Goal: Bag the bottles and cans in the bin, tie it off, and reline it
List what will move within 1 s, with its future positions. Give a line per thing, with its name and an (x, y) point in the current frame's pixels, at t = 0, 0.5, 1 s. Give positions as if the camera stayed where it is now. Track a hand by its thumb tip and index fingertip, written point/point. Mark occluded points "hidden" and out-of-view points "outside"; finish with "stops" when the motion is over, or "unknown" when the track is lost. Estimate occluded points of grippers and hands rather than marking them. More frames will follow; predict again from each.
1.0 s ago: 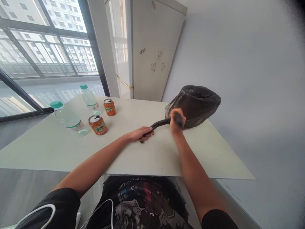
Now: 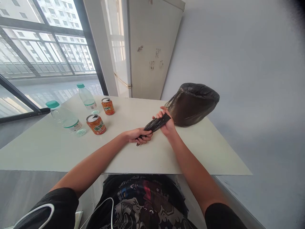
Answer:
folded black trash bag: (155, 125) (150, 118) (155, 122)
left hand: (153, 131)/(146, 135) (144, 120)/(138, 126) (153, 129)/(146, 134)
right hand: (163, 109)/(162, 109) (160, 115)/(159, 108) (150, 116)/(147, 118)

